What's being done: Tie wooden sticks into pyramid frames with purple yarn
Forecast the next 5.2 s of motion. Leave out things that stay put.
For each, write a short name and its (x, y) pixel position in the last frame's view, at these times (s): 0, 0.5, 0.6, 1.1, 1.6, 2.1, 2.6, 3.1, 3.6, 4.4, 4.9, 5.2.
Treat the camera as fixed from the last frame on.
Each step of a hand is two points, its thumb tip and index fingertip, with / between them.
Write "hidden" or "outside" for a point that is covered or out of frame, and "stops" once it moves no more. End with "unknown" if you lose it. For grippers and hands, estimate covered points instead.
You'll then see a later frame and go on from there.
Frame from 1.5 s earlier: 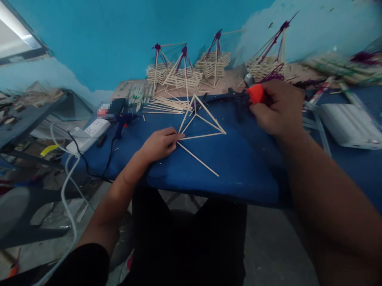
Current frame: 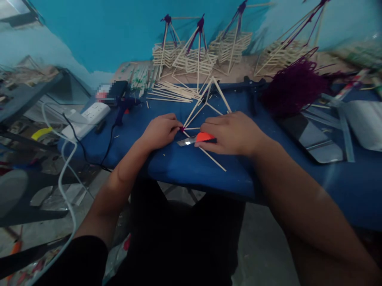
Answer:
orange utility knife: (203, 138) (203, 132) (204, 131) (204, 130) (203, 128) (203, 127) (203, 127) (203, 126) (204, 125) (202, 124) (211, 116) (200, 126)
stick pyramid frame tied with purple yarn: (204, 118) (203, 114) (203, 114) (203, 114) (204, 113) (206, 113) (204, 112) (205, 112) (205, 112) (206, 111) (200, 113) (202, 110)
left hand: (176, 128)/(182, 130) (175, 125)/(177, 127) (174, 126)/(176, 127) (174, 126)/(178, 127) (177, 125)/(183, 126) (178, 125)/(184, 125) (174, 121)/(177, 122) (175, 123)/(178, 124) (176, 126)/(178, 127) (174, 124)/(178, 124) (172, 122)/(174, 123) (172, 119)/(173, 119)
right hand: (194, 142)/(206, 137) (198, 136)/(204, 133) (198, 135)/(205, 131) (199, 132)/(208, 129) (200, 131)/(208, 127) (200, 130)/(206, 126) (199, 131)/(207, 127) (199, 129)/(207, 125) (200, 129)/(207, 125) (200, 126)/(205, 124) (206, 121)/(212, 116) (198, 128)/(203, 125)

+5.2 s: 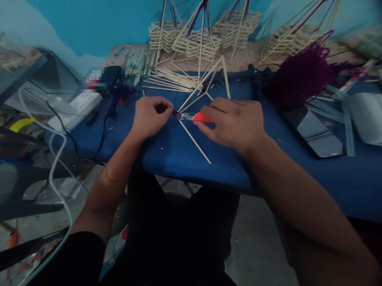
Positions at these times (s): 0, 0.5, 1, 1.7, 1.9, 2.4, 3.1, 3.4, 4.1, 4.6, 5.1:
orange utility knife: (201, 118) (201, 115) (202, 114) (200, 117) (198, 116) (199, 114) (205, 110) (230, 94) (217, 102) (201, 128) (189, 130)
stick pyramid frame tied with purple yarn: (204, 100) (206, 99) (207, 99) (202, 100) (201, 99) (204, 98) (209, 97) (204, 105) (193, 108) (192, 106) (192, 104)
left hand: (170, 110)/(172, 110) (173, 112)/(174, 114) (172, 114)/(175, 114) (170, 106)/(170, 107) (171, 107)/(172, 109) (174, 110)/(175, 111) (172, 113)/(174, 113) (170, 110)/(172, 111) (162, 187)/(176, 199) (170, 123)/(172, 116) (166, 116)/(167, 119)
right hand: (198, 120)/(203, 117) (198, 118)/(203, 115) (199, 117)/(204, 114) (197, 120)/(201, 114) (194, 119)/(198, 115) (196, 117)/(200, 114) (198, 113)/(206, 110) (217, 98)/(225, 90) (207, 105)/(208, 99) (197, 128)/(200, 124) (187, 132)/(192, 129)

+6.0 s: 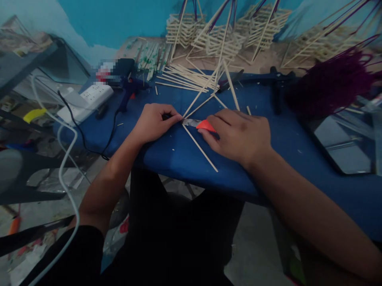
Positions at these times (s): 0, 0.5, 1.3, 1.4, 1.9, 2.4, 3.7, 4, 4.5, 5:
orange utility knife: (205, 126) (204, 125) (212, 122) (207, 128) (205, 125) (215, 120) (220, 118) (214, 126) (208, 126) (209, 125)
right hand: (202, 127)/(207, 125) (203, 126)/(207, 125) (208, 124)/(214, 122) (205, 127)/(210, 126) (203, 126)/(209, 124) (211, 122)/(217, 119) (214, 121)/(220, 116) (212, 126)/(216, 123) (207, 127)/(212, 126) (206, 127)/(213, 126)

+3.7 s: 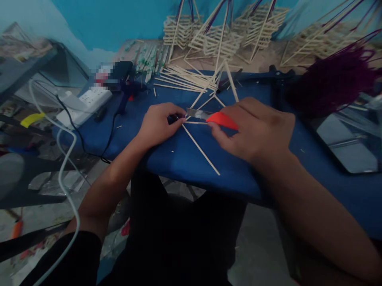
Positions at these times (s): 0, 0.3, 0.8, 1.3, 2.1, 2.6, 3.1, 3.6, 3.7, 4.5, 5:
orange utility knife: (219, 119) (213, 126) (207, 127) (209, 126) (211, 126) (212, 128) (209, 127) (213, 129) (210, 130) (210, 125) (211, 126)
left hand: (183, 120)/(183, 118) (179, 117)/(180, 121) (181, 117)/(181, 123) (179, 121)/(181, 124) (177, 121)/(180, 124) (178, 120)/(179, 123) (179, 123)/(181, 124) (179, 122)/(181, 124) (179, 121)/(181, 123) (177, 123)/(179, 126) (176, 125)/(179, 127)
right hand: (213, 122)/(219, 117) (210, 127)/(215, 124) (206, 128)/(211, 126) (205, 128)/(212, 126) (208, 127)/(217, 125) (211, 130)/(217, 130) (207, 129)/(215, 127) (213, 129)/(219, 129) (210, 131)/(216, 132) (210, 127)/(213, 125) (209, 127)/(214, 125)

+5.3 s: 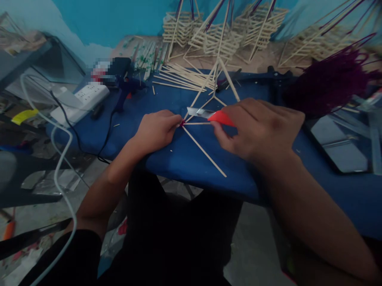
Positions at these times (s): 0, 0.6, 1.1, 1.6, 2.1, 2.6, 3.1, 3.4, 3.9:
orange utility knife: (219, 118) (242, 103) (259, 96) (262, 97) (269, 94) (271, 110) (284, 116) (293, 120) (312, 129)
stick pyramid frame tied with purple yarn: (211, 105) (211, 109) (213, 111) (213, 111) (213, 111) (213, 111) (214, 114) (218, 102) (235, 77)
left hand: (175, 125)/(179, 127) (174, 117)/(175, 120) (160, 160)/(152, 170) (168, 185)/(170, 179) (197, 186)/(201, 184) (182, 136)/(185, 124) (183, 135)/(186, 128) (186, 141)/(183, 109) (183, 111)/(178, 105)
right hand: (216, 120)/(220, 119) (226, 109)/(236, 97) (244, 100)/(249, 92) (260, 103)/(263, 94) (268, 100)/(272, 91) (265, 95)/(272, 94) (235, 117)/(235, 118) (239, 105)/(240, 115) (229, 104)/(230, 109)

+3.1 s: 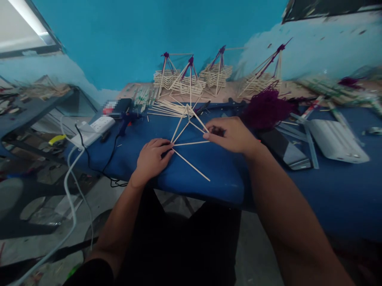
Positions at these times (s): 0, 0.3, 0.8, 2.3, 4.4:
orange utility knife: (243, 132) (247, 135) (257, 140) (257, 140) hidden
stick pyramid frame tied with purple yarn: (190, 133) (192, 126) (198, 110) (184, 120) hidden
left hand: (172, 150)/(175, 145) (174, 155)/(170, 131) (168, 133)/(167, 128) (164, 104)/(165, 102) (173, 118)/(178, 114)
right hand: (203, 134)/(206, 136) (206, 127)/(210, 133) (199, 126)/(203, 129) (207, 121)/(208, 130) unknown

